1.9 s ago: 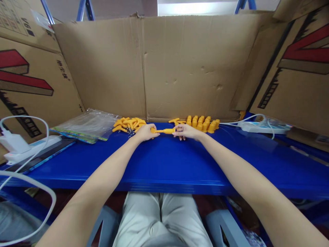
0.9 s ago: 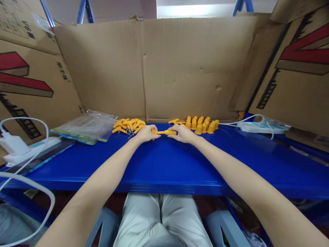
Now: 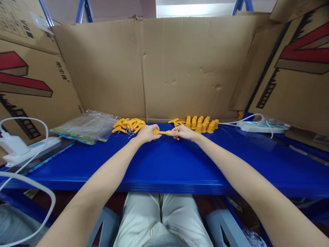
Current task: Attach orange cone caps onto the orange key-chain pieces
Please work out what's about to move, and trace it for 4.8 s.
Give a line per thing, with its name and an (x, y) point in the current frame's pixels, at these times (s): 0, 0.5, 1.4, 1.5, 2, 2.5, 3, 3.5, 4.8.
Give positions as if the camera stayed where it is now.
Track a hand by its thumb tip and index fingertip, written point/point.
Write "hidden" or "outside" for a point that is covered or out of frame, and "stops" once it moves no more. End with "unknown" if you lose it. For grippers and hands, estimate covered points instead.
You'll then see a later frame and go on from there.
orange T-handle corkscrew piece: (157, 132) (157, 132) (157, 132) (157, 131) (156, 133) (156, 131) (171, 116) (170, 120) (167, 122)
orange cone cap: (171, 132) (171, 130) (171, 130) (171, 130) (170, 132) (170, 131) (179, 118) hidden (172, 127)
left hand: (161, 135)/(158, 132) (161, 136)/(157, 133) (161, 135)/(158, 132) (161, 135)/(158, 132) (159, 136)/(156, 133) (161, 136)/(158, 128) (158, 131)/(158, 122) (158, 132)/(159, 125) (158, 133)/(159, 128)
right hand: (167, 134)/(173, 137) (169, 133)/(170, 129) (168, 133)/(171, 132) (168, 132)/(171, 132) (170, 128)/(171, 131) (171, 130)/(171, 129) (175, 118)/(176, 115) (173, 127)/(169, 126) (191, 122)/(189, 124)

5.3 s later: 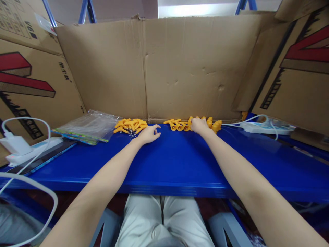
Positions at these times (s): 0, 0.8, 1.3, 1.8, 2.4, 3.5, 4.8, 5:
orange T-handle corkscrew piece: hidden hidden hidden hidden hidden (131, 125) (150, 124) (151, 126)
orange cone cap: hidden (180, 129) (180, 129) (180, 129) (180, 128) (180, 128) (167, 134) (167, 135)
left hand: (160, 134)/(161, 129) (160, 134)/(161, 129) (147, 128)/(151, 127) (136, 128)/(135, 124) (135, 127)/(136, 125) (135, 130)/(137, 122) (151, 121)/(144, 114) (152, 123)/(146, 115)
right hand: (193, 124)/(191, 124) (178, 135)/(179, 131) (177, 134)/(178, 127) (177, 134)/(177, 126) (177, 134)/(178, 127) (177, 133)/(178, 126) (168, 138)/(164, 133) (169, 138)/(165, 134)

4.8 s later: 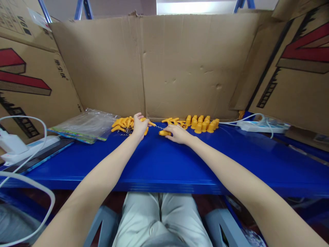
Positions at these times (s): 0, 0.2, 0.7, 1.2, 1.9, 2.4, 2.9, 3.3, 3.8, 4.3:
orange T-handle corkscrew piece: (148, 123) (149, 124) (149, 124) (156, 128) (156, 130) stops
left hand: (149, 120)/(142, 113) (150, 122)/(144, 114) (149, 123)/(144, 114) (159, 128)/(159, 126) (155, 134)/(158, 130) (154, 134)/(156, 130) (153, 134)/(155, 131) (153, 133)/(155, 130) (153, 134)/(155, 130) (156, 134)/(155, 130)
right hand: (166, 136)/(162, 132) (167, 136)/(163, 132) (168, 136)/(164, 133) (170, 133)/(166, 129) (170, 133)/(165, 128) (168, 134)/(166, 127) (170, 129)/(171, 133) (170, 128)/(172, 128) (170, 125)/(173, 131) (170, 122)/(172, 131)

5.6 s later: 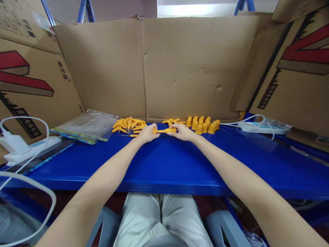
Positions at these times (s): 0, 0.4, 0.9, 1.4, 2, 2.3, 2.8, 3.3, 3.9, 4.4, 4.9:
orange T-handle corkscrew piece: (157, 131) (157, 132) (157, 131) (156, 131) (156, 131) (156, 131) (156, 131) (156, 130) (156, 130) (166, 111) (163, 121)
orange cone cap: (171, 130) (171, 131) (171, 131) (170, 130) (170, 130) (170, 130) (170, 129) (169, 130) (169, 129) (175, 115) hidden
right hand: (168, 134)/(167, 130) (168, 133)/(168, 131) (170, 127)/(169, 127) (172, 127)/(170, 127) (172, 126)/(171, 126) (172, 126)/(171, 126) (172, 125)/(171, 125) (171, 124)/(170, 125) (171, 124)/(170, 125) (173, 114)/(174, 113) (167, 129)/(165, 127)

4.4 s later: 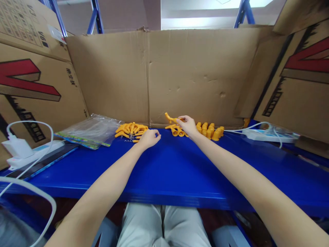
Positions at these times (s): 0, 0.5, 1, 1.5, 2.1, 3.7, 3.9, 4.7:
orange T-handle corkscrew piece: (169, 117) (166, 127) (166, 127) (168, 126) (166, 129) stops
orange cone cap: (178, 121) hidden hidden hidden (174, 133) stops
orange T-handle corkscrew piece: hidden hidden hidden hidden hidden hidden (144, 134) (149, 123)
orange cone cap: hidden hidden hidden hidden hidden (195, 137) (192, 137) (178, 136)
left hand: (160, 135)/(159, 136) (160, 137)/(160, 139) (161, 139)/(160, 140) (161, 139)/(161, 141) (162, 140)/(161, 141) (144, 143)/(145, 138) (143, 142)/(144, 139) (153, 123)/(150, 127)
right hand: (176, 120)/(177, 119) (169, 135)/(167, 133) (172, 134)/(168, 132) (171, 135)/(169, 133) (189, 125)/(189, 124) (190, 134)/(194, 126) unknown

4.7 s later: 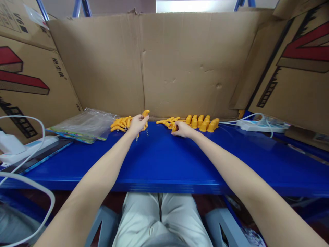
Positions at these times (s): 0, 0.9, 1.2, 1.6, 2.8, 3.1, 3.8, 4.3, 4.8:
orange T-handle corkscrew piece: (145, 117) (150, 122) (153, 129) stops
orange cone cap: (174, 128) (166, 132) stops
left hand: (148, 116)/(146, 120) (149, 116)/(151, 118) (159, 130)/(151, 118) (154, 132)/(156, 126) (153, 134)/(153, 132) (155, 134)/(154, 132) (158, 134)/(153, 132) stops
right hand: (172, 133)/(174, 130) (166, 135)/(165, 132) (167, 134)/(166, 131) (167, 134)/(166, 131) (170, 122)/(171, 134) stops

